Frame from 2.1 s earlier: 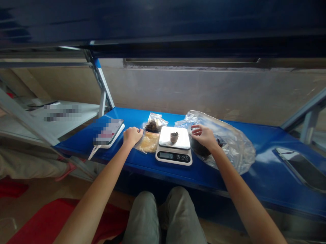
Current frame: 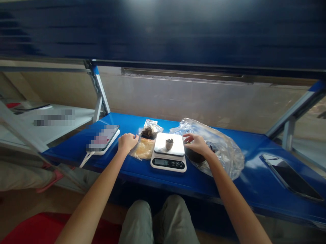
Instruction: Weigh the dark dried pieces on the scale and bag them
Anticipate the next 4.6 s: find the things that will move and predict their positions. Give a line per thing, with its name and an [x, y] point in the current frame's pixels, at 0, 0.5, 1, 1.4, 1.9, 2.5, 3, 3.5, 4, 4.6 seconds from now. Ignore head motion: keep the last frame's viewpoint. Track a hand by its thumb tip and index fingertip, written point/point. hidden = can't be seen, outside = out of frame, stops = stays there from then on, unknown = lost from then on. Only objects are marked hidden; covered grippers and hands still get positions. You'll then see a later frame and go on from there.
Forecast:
right hand: [185, 145]/[182, 138] [185, 145]/[182, 138] [185, 146]/[182, 139] [186, 141]/[185, 135] [175, 136]/[175, 135] [173, 138]/[171, 136] [170, 142]/[169, 133] [168, 145]/[167, 142] [168, 145]/[167, 144] [173, 141]/[172, 131]

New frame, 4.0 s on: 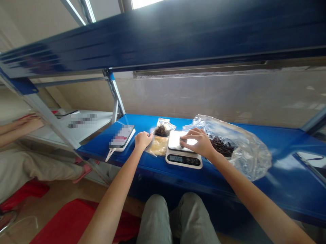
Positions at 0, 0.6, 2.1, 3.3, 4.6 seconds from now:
left hand: [151, 134]/[149, 140] [150, 134]/[148, 140] [147, 130]/[147, 137] [158, 144]/[159, 143] [155, 140]/[152, 146]
right hand: [181, 141]/[180, 140] [186, 137]/[185, 127] [201, 135]/[199, 133] [202, 131]/[200, 130] [206, 129]/[204, 127]

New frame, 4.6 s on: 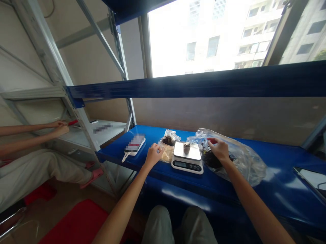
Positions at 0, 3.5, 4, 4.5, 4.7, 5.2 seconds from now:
small clear zip bag with yellow strip: [161, 150] [136, 175] [147, 190] [155, 183] [155, 178] [157, 183]
right hand: [208, 142]/[207, 140] [135, 196]/[133, 187] [158, 209]/[154, 198] [155, 203]/[148, 196] [152, 199]/[150, 190] [161, 201]/[156, 194]

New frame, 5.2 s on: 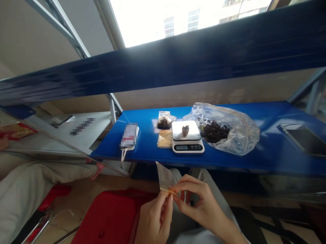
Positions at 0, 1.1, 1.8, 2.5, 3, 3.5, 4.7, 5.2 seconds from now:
small metal cup: [185, 131] [185, 131] [185, 131] [185, 131] [185, 131] [186, 132] [180, 164] [190, 165]
small clear zip bag with yellow strip: [166, 180] [166, 183] [173, 184] [180, 191] [160, 187] [162, 191] [169, 172] [178, 175]
left hand: [169, 200]/[173, 209] [169, 189]/[170, 201] [183, 197]/[187, 208] [174, 191]/[183, 177] [161, 186]/[158, 173] [169, 191]/[161, 179] [177, 169]/[168, 154] [184, 173]/[181, 162]
right hand: [174, 199]/[168, 193] [182, 180]/[177, 182] [186, 190]/[173, 187] [176, 191]/[172, 191] [176, 156]/[175, 149] [184, 132]/[190, 120] [180, 167]/[180, 157] [187, 167]/[186, 157]

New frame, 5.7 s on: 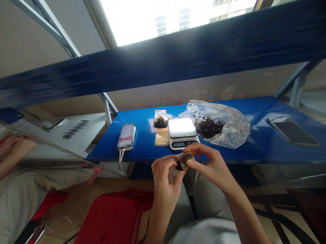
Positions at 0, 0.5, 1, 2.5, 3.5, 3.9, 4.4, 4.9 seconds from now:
small metal cup: [186, 161] [187, 159] [186, 158] [193, 158] [190, 160] stops
small clear zip bag with yellow strip: [174, 173] [177, 172] [174, 172] [181, 172] [178, 174] [179, 173] [178, 175] [180, 173]
left hand: [182, 167]/[178, 165] [181, 167]/[181, 155] [180, 167]/[178, 161] [186, 166]/[186, 159] [185, 168]/[184, 157] [185, 168]/[184, 161] [184, 168]/[181, 155] [185, 166]/[183, 156]
right hand: [184, 160]/[183, 152] [184, 162]/[183, 151] [183, 165]/[179, 150] [187, 164]/[189, 151] [185, 165]/[184, 153] [186, 162]/[183, 150] [185, 166]/[181, 152] [184, 162]/[181, 150]

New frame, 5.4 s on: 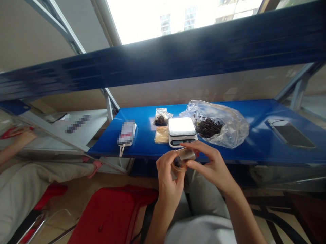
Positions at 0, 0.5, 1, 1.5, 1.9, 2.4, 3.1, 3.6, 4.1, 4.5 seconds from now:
left hand: [183, 165]/[178, 154] [183, 165]/[183, 156] [183, 166]/[178, 158] [183, 165]/[184, 155] [182, 163]/[178, 155] [183, 165]/[177, 158] [184, 164]/[180, 159] [187, 168]/[185, 154] [186, 169]/[180, 160] [183, 167]/[173, 157]
right hand: [185, 162]/[180, 146] [181, 165]/[178, 149] [182, 161]/[179, 147] [181, 164]/[178, 150] [180, 160]/[180, 146] [183, 161]/[182, 148] [184, 160]/[181, 147] [184, 169]/[186, 152] [183, 167]/[182, 152] [185, 165]/[180, 147]

